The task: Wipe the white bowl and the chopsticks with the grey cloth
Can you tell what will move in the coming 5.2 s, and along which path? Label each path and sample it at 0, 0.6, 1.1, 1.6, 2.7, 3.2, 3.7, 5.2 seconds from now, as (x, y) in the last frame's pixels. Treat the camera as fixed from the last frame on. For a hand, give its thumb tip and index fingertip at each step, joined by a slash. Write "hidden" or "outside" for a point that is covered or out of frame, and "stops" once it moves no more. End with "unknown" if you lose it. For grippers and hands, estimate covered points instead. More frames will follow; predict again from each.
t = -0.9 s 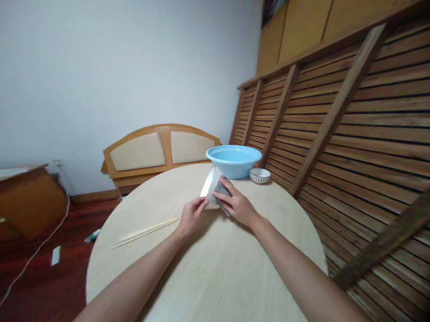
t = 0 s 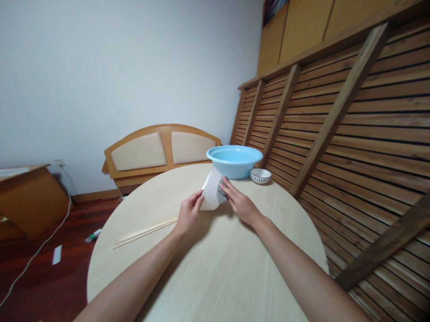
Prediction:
left hand: (206, 196)/(208, 191) (199, 192)/(201, 186) (198, 191)/(201, 191) (205, 194)/(209, 192) (206, 195)/(209, 193) (205, 194)/(208, 193) (204, 193)/(207, 193) (206, 196)/(208, 190)
right hand: (230, 197)/(219, 183) (228, 200)/(212, 189) (220, 204)/(204, 197) (224, 199)/(206, 189) (222, 201)/(205, 192) (226, 199)/(210, 188) (231, 196)/(215, 185) (215, 207)/(204, 193)

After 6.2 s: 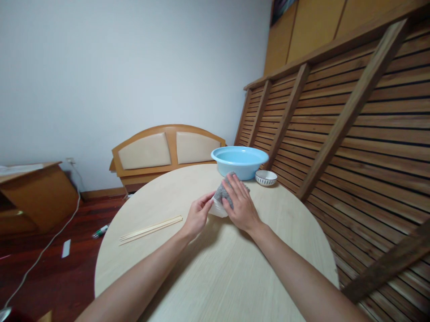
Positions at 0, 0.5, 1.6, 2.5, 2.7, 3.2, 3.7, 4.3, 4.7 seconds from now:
left hand: (216, 200)/(219, 193) (214, 199)/(216, 192) (215, 199)/(217, 196) (214, 202)/(220, 198) (216, 201)/(222, 199) (216, 201)/(221, 199) (216, 201)/(221, 198) (218, 201)/(222, 202) (218, 201)/(223, 204)
right hand: (224, 199)/(222, 179) (227, 196)/(225, 178) (222, 203)/(215, 187) (227, 198)/(223, 179) (231, 196)/(230, 176) (232, 193)/(231, 175) (226, 196)/(224, 177) (224, 200)/(220, 180) (224, 200)/(220, 181)

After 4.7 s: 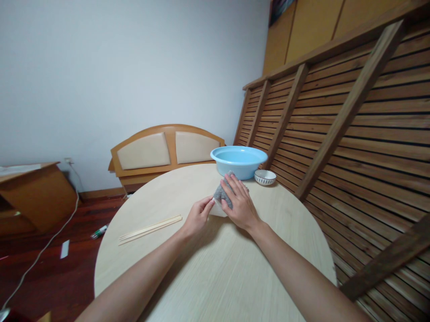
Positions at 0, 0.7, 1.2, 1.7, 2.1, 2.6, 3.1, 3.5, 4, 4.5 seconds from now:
grey cloth: (227, 191) (226, 192) (228, 192) (232, 192) (225, 194) (229, 190) (229, 191) (226, 192) (228, 194) (238, 190)
left hand: (218, 201)/(222, 203) (216, 199)/(221, 198) (216, 199)/(221, 197) (215, 197)/(220, 198) (211, 194)/(214, 195) (211, 197)/(213, 199) (211, 196)/(215, 197) (213, 196)/(217, 196) (214, 197)/(219, 197) (218, 201)/(223, 200)
right hand: (224, 199)/(219, 180) (221, 201)/(217, 180) (224, 200)/(221, 179) (234, 193)/(231, 175) (223, 202)/(217, 182) (231, 193)/(229, 175) (230, 194)/(228, 175) (221, 204)/(212, 188) (225, 201)/(219, 182) (239, 187)/(236, 171)

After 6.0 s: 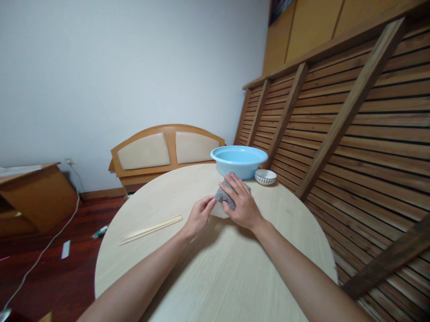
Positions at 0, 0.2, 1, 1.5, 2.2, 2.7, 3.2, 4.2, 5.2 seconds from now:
left hand: (218, 199)/(223, 199) (220, 203)/(223, 199) (216, 198)/(220, 197) (215, 197)/(219, 195) (215, 198)/(220, 200) (212, 196)/(217, 196) (210, 198)/(214, 201) (215, 199)/(220, 196) (220, 202)/(224, 204)

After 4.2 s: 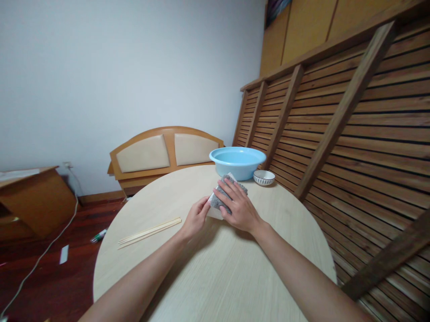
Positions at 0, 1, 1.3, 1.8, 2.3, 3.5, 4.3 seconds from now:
grey cloth: (225, 194) (229, 193) (229, 193) (228, 193) (230, 193) (230, 189) (233, 192)
right hand: (222, 206)/(212, 190) (226, 201)/(217, 185) (227, 201)/(217, 186) (229, 202)/(219, 189) (235, 203)/(223, 193) (232, 194)/(223, 189) (238, 191)/(230, 185)

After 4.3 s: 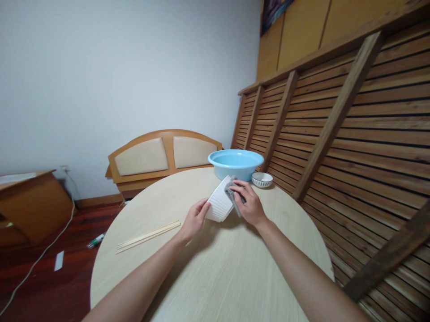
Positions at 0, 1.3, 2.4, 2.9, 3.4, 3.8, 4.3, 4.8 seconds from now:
right hand: (236, 193)/(229, 188) (232, 204)/(224, 196) (231, 199)/(222, 190) (228, 202)/(217, 195) (229, 204)/(219, 200) (231, 204)/(222, 202) (228, 200)/(214, 194) (233, 195)/(224, 188)

